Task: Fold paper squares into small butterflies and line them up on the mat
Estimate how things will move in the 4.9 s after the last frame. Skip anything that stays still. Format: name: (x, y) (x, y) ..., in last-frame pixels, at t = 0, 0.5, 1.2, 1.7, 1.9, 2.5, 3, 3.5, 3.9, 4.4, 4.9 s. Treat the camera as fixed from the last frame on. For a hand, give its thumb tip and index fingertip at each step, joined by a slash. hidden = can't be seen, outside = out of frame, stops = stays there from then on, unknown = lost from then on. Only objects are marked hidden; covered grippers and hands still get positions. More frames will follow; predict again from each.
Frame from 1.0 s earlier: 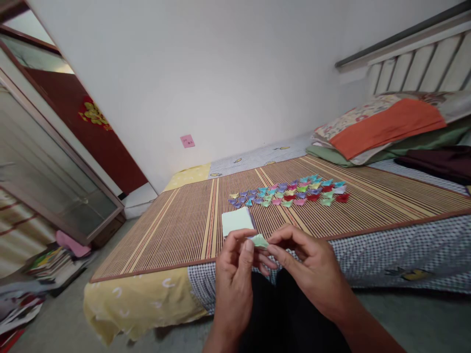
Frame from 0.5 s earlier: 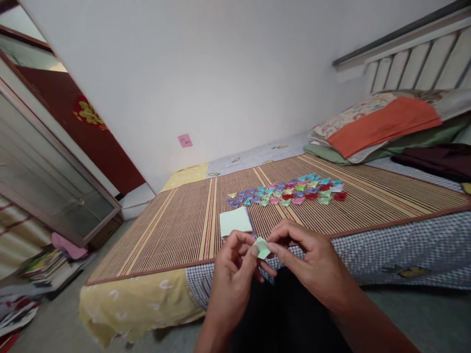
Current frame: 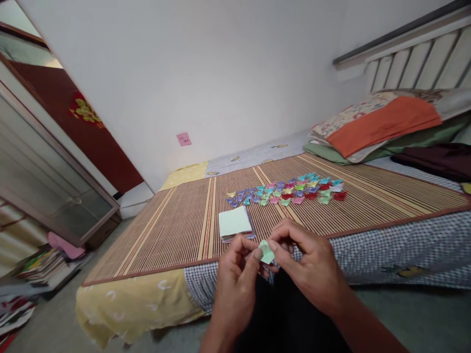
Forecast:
light green folded paper: (266, 252) (262, 245) (258, 251) (262, 248) (265, 250) (271, 274) (260, 254) (261, 258) (263, 261) (258, 246) (263, 246)
left hand: (265, 245)/(265, 256) (260, 240)/(258, 244) (257, 244)/(259, 247) (259, 248)/(261, 249) (253, 242)/(249, 235) (278, 258)/(277, 251) (257, 243)/(255, 248) (262, 253)/(262, 264) (262, 255)/(265, 267) (254, 251)/(263, 254) (258, 255)/(271, 254)
right hand: (272, 239)/(274, 253) (279, 235)/(280, 244) (271, 242)/(272, 246) (274, 236)/(272, 246) (274, 235)/(271, 245) (266, 248)/(263, 256) (269, 249)/(272, 261) (269, 252)/(270, 263) (270, 252)/(272, 264) (272, 246)/(270, 249) (276, 250)/(271, 250)

